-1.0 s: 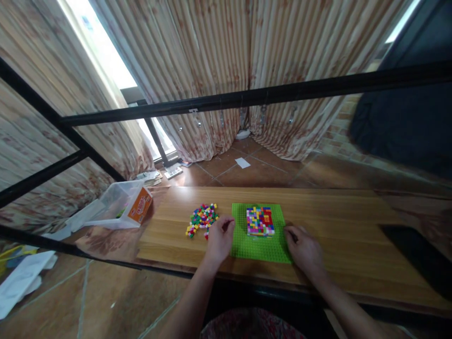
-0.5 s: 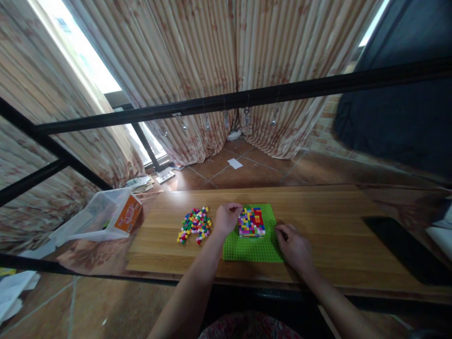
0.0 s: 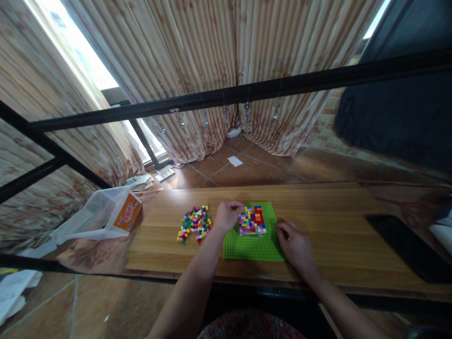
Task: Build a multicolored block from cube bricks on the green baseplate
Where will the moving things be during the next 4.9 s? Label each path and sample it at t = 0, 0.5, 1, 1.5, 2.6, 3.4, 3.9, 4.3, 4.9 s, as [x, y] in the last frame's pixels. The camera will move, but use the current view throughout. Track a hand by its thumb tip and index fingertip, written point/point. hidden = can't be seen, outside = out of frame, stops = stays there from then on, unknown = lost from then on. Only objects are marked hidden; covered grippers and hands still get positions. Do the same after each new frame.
red cube brick: [199, 240] [199, 240] [198, 240] [197, 241] [227, 221] [240, 207] [241, 207] [241, 208] hidden
left hand: [243, 209]/[246, 209] [242, 209]/[246, 210] [217, 235]/[220, 231] [197, 244]/[197, 242] [227, 223]/[228, 223] [239, 209]/[243, 209] [238, 209]/[243, 210] [239, 210]/[244, 212] [193, 243]/[197, 241]

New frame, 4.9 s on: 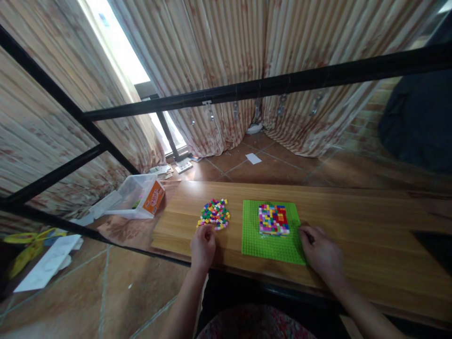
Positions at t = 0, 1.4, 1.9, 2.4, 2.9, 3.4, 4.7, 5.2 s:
white cube brick: hidden hidden hidden hidden hidden hidden [227, 223] [247, 220]
left hand: [212, 232]/[215, 231] [256, 205]/[261, 207] [258, 205]/[264, 200] [256, 205]/[265, 200] [255, 208]/[261, 197] [234, 240]/[238, 240] [231, 247]/[235, 252] [231, 247]/[237, 248]
right hand: [302, 233]/[299, 232] [303, 231]/[298, 232] [303, 231]/[298, 232] [302, 231]/[298, 232] [301, 231]/[297, 232] [302, 232]/[298, 232] [229, 225]/[225, 225] [232, 227]/[230, 230]

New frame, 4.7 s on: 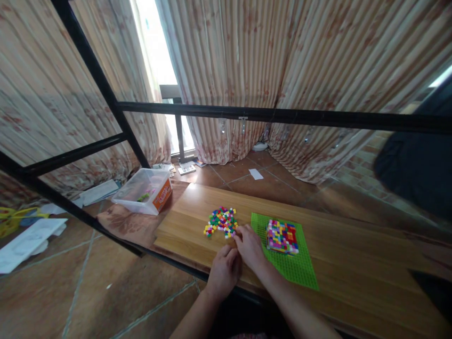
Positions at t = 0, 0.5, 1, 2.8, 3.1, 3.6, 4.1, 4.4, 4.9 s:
white cube brick: [235, 233] [258, 232] [286, 231] [283, 226] [282, 224] [281, 222] [280, 222] [279, 221] hidden
left hand: [239, 257]/[243, 263] [239, 257]/[244, 259] [240, 256]/[244, 258] [240, 256]/[243, 254] [240, 257]/[243, 254] [240, 256]/[244, 254] [240, 256]/[244, 254] [239, 255]/[243, 253] [227, 240]/[230, 238]
right hand: [237, 235]/[233, 234] [242, 237]/[240, 240] [289, 229]/[284, 228] [287, 225]/[286, 217] [282, 225]/[282, 217] [280, 225]/[279, 219] [280, 225]/[277, 221] [280, 226]/[277, 221] [299, 231]/[297, 224]

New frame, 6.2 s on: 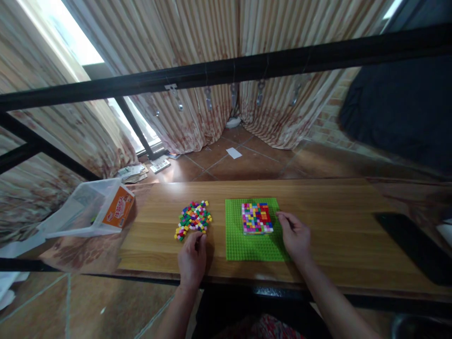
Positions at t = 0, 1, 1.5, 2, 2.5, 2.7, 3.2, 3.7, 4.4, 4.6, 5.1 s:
pink cube brick: [200, 235] hidden hidden [244, 205] [249, 204] [249, 205] [246, 204] [249, 205] [249, 206] hidden hidden
left hand: [204, 236]/[205, 236] [204, 236]/[205, 236] [215, 234]/[215, 234] [243, 205]/[245, 209] [249, 205]/[249, 204] [251, 205]/[249, 203] [247, 206]/[249, 202] [249, 207]/[253, 205] [248, 208]/[251, 204] [237, 215]/[238, 208] [180, 241]/[183, 235]
right hand: [281, 217]/[276, 216] [243, 231]/[250, 204] [245, 230]/[251, 204] [282, 226]/[279, 218] [282, 226]/[277, 220] [282, 226]/[276, 222] [282, 227]/[275, 223] [282, 229]/[275, 224] [281, 231]/[276, 226] [281, 232]/[276, 226] [280, 233]/[278, 229]

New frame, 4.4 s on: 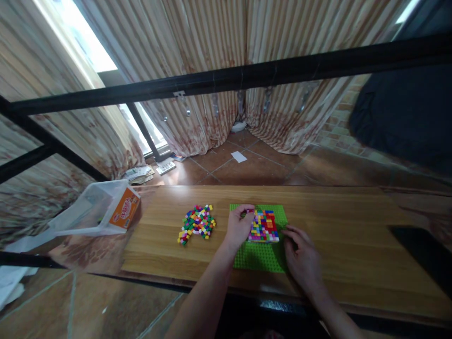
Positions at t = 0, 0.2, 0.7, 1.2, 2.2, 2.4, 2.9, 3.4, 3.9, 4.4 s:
yellow cube brick: hidden hidden [181, 243] hidden hidden [249, 214] [249, 211] [251, 212] [250, 211] hidden
left hand: [252, 215]/[255, 210] [241, 221]/[242, 214] [183, 245]/[185, 240] [186, 241]/[188, 240] [249, 215]/[252, 216] [247, 215]/[251, 214] [249, 213]/[251, 209] [251, 214]/[254, 211] [249, 213]/[252, 210] [203, 241]/[204, 236]

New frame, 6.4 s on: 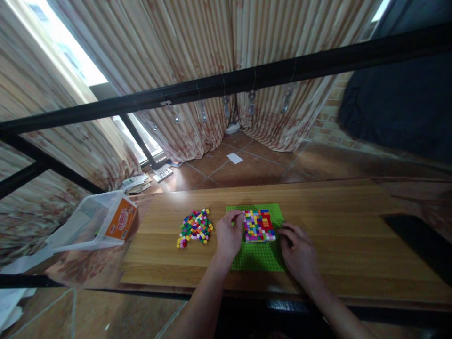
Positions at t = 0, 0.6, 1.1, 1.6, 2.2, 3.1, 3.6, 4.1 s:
left hand: [242, 217]/[246, 217] [246, 214]/[244, 210] [248, 214]/[248, 212] [242, 214]/[245, 211] [260, 243]/[244, 221] [206, 240]/[205, 243] [212, 244]/[216, 242] [244, 223]/[253, 223]

